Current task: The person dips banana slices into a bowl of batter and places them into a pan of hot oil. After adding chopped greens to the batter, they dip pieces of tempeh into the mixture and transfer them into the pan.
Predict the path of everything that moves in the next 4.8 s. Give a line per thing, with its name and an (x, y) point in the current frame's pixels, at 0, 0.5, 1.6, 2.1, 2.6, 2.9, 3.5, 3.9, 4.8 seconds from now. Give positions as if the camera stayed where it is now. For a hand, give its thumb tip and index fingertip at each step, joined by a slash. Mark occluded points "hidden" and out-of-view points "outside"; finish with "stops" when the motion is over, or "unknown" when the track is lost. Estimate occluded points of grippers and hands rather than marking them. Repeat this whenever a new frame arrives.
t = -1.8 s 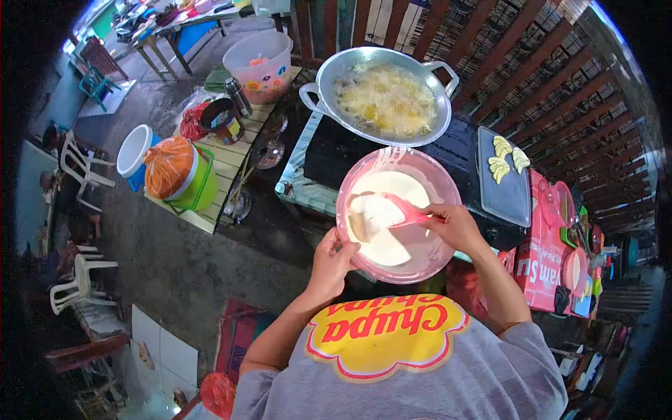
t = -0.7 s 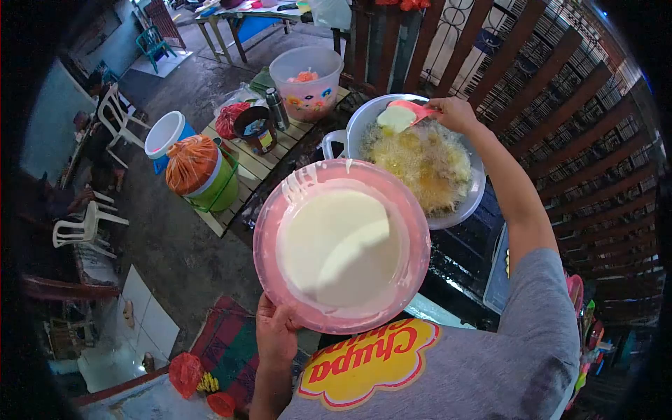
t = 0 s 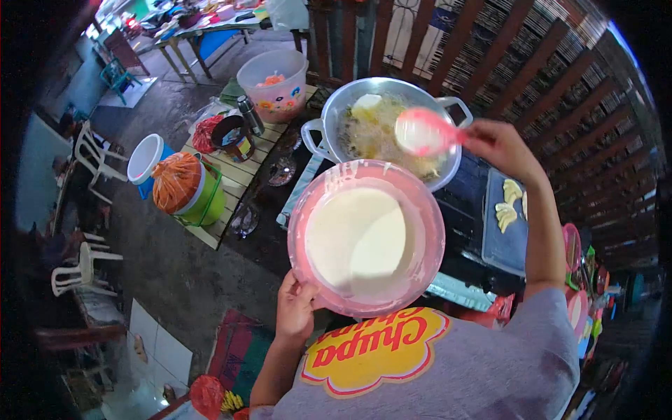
translucent pink batter bowl: (366, 238) (416, 275) (435, 272) (436, 272) (434, 271) (433, 272) (430, 270) (429, 272) (425, 278)
pink plastic spoon: (436, 133) (422, 278) (422, 278) (422, 278) (457, 286) (456, 268) (441, 278) (450, 249) (424, 277)
fan-cut banana slice: (531, 210) (531, 210) (527, 203) (434, 257) (407, 267) (407, 267) (407, 267) (405, 269) (401, 275)
left hand: (315, 284)/(312, 266) (363, 294)/(368, 279) (393, 295)/(393, 284) (396, 293)/(397, 282) (396, 289)/(396, 279) (396, 289)/(396, 279) (392, 287)/(393, 278) stops
right hand: (470, 143)/(465, 135) (490, 258)/(488, 245) (529, 199)/(533, 198) (455, 254)/(455, 243) (486, 288)/(484, 281) (486, 271)/(485, 270) (476, 282)/(478, 281) (471, 251)/(477, 249) (445, 282)/(452, 279)

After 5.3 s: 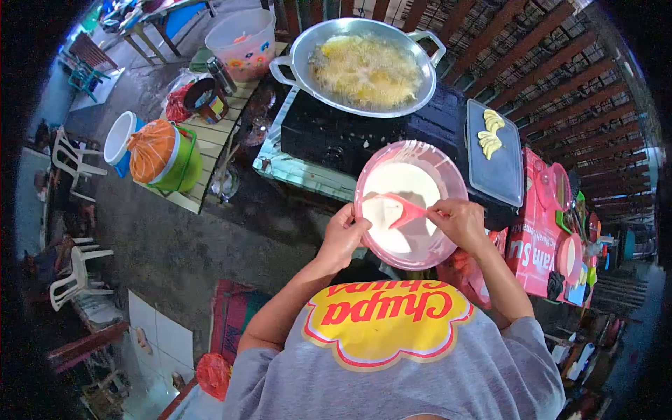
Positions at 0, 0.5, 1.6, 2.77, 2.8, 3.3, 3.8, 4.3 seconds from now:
translucent pink batter bowl: (411, 205) (387, 191) (336, 145) (355, 168) (359, 170) (412, 205) (428, 201) (429, 197)
pink plastic spoon: (404, 211) (416, 181) (387, 34) (434, 35) (441, 41) (434, 214) stops
fan-cut banana slice: (380, 212) (377, 179) (371, 40) stops
left hand: (369, 222)/(371, 211) (334, 215)/(335, 202) (298, 213)/(282, 196) (298, 225)/(293, 201) (299, 224)/(295, 200) (359, 229)/(360, 215) (385, 231)/(383, 218) (391, 230)/(388, 219)
right hand: (431, 214)/(436, 211) (439, 187)/(441, 188) (408, 31)/(415, 30) (470, 46)/(475, 55) (481, 53)/(485, 64) (475, 211)/(474, 205) (492, 137)/(499, 138) (491, 136)/(498, 129)

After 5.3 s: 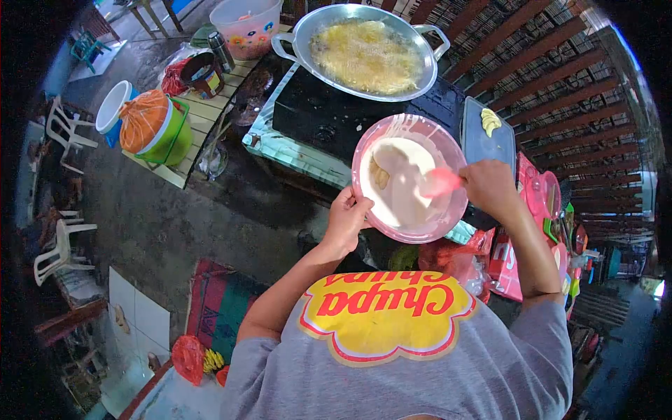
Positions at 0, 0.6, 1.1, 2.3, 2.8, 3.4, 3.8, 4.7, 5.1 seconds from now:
translucent pink batter bowl: (410, 178) (408, 178) (404, 181) (397, 179) (389, 133) (352, 136) (358, 137) (329, 151) (312, 163)
pink plastic spoon: (442, 182) (430, 173) (418, 170) (411, 182) (439, 71) (409, 41) (406, 41) (394, 29) (433, 46)
fan-cut banana slice: (380, 173) (380, 173) hidden (373, 166) (417, 28) (407, 21) (383, 13) stops
left hand: (371, 201)/(370, 190) (367, 198)/(367, 187) (362, 197)/(362, 186) (349, 192)/(351, 180) (333, 153)/(331, 137) (302, 177)/(297, 158) (306, 176)/(301, 155) (273, 203)/(265, 178) (254, 213)/(249, 188)
right hand: (462, 180)/(465, 178) (452, 177)/(454, 173) (439, 174)/(441, 166) (427, 186)/(429, 180) (476, 73)/(476, 77) (435, 32)/(437, 32) (433, 32)/(430, 31) (416, 20)/(416, 17) (470, 48)/(463, 51)

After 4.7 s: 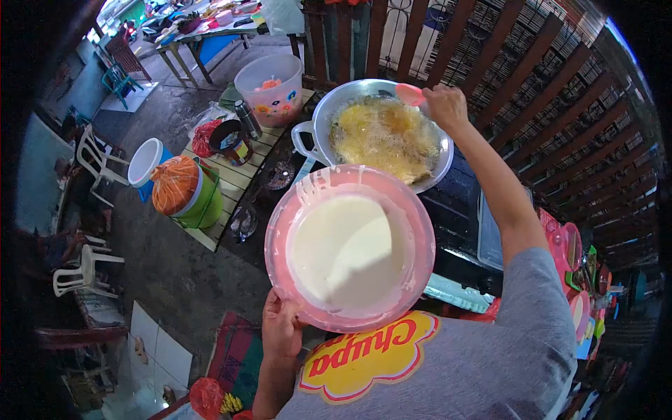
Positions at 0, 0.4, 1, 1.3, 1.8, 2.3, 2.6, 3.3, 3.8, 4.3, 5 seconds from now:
translucent pink batter bowl: (350, 248) (334, 260) (419, 297) (473, 326) (536, 326) (548, 311) (538, 307) (563, 318) (563, 318) hidden hidden
pink plastic spoon: (412, 94) (450, 109) (427, 281) (546, 310) (546, 310) (546, 310) (546, 310) (546, 310) (546, 310) hidden hidden
solid pink batter bowl: (581, 316) (581, 316) (581, 316) (581, 316) (581, 316) (581, 316) (581, 316) (580, 318) (592, 323) (602, 371) outside
left hand: (298, 304)/(291, 279) (282, 310)/(278, 287) (368, 315)/(375, 301) (448, 345)/(455, 332) (531, 342)/(531, 334) (548, 323)/(547, 321) (542, 314)/(539, 313) (571, 323)/(569, 320) (588, 329)/(583, 319) (602, 367)/(603, 358) (567, 408)/(566, 407)
right hand: (429, 99)/(429, 96) (482, 133)/(476, 135) (484, 335)/(480, 323) (530, 390)/(544, 382) outside (540, 411)/(544, 407) (570, 380)/(569, 382) (586, 320)/(586, 318) (595, 325)/(594, 325) (601, 379)/(599, 381) outside

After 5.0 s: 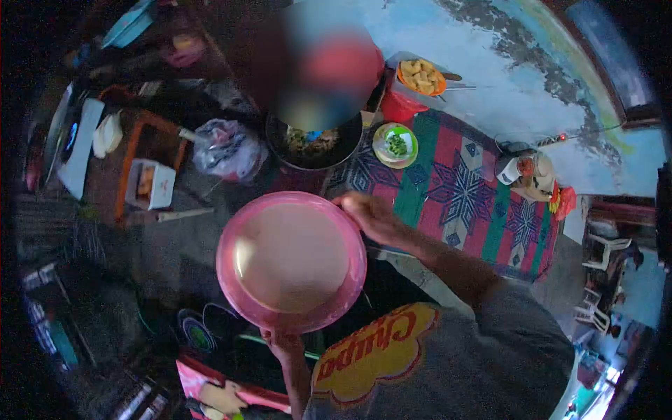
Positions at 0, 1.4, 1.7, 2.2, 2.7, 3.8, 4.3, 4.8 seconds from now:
solid pink batter bowl: (291, 262) (361, 203) (366, 190) (373, 181) (388, 184) (315, 170) (140, 208) (123, 155)
handful of chopped greens: (396, 144) (394, 147) (393, 146) (403, 141) (109, 134) stops
left hand: (281, 325)/(268, 313) (337, 216)/(335, 214) (342, 200)/(343, 199) (352, 191)/(351, 187) (363, 197)/(363, 193) (310, 249)/(302, 234) (136, 270)/(133, 260) (100, 191)/(101, 188)
right hand: (343, 210)/(338, 202) (391, 146)/(387, 139) (393, 146)/(389, 140) (402, 139)/(401, 135) (407, 162)/(402, 158) (353, 109)/(337, 105) (151, 144)/(156, 145) (139, 112)/(145, 111)

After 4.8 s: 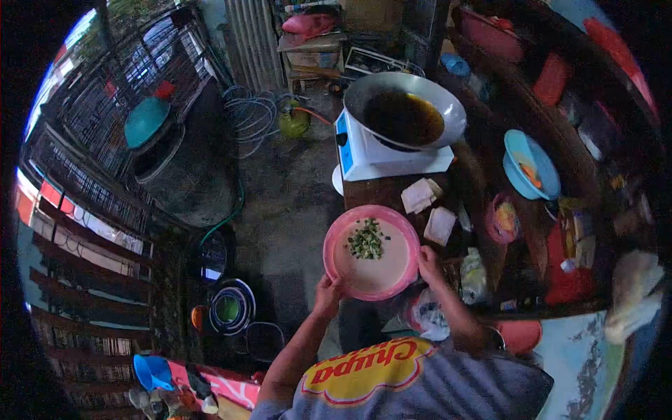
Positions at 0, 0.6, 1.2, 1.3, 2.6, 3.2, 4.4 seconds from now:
solid pink batter bowl: (371, 252) (380, 225) stops
orange plastic spoon: (530, 173) (530, 173) (527, 169) (527, 171) (406, 215) (406, 215) (383, 235)
left hand: (341, 276)/(342, 269) (347, 239)/(344, 244) (290, 369)/(289, 362) (290, 353)/(286, 346) (290, 208)/(294, 213) (283, 223)/(284, 227) (267, 260)/(270, 258)
right hand: (415, 252)/(415, 251) (421, 221)/(421, 218) (534, 173)/(534, 169) (537, 171)/(540, 166) (396, 234)/(396, 228) (390, 226)/(387, 219) (392, 238)/(395, 234)

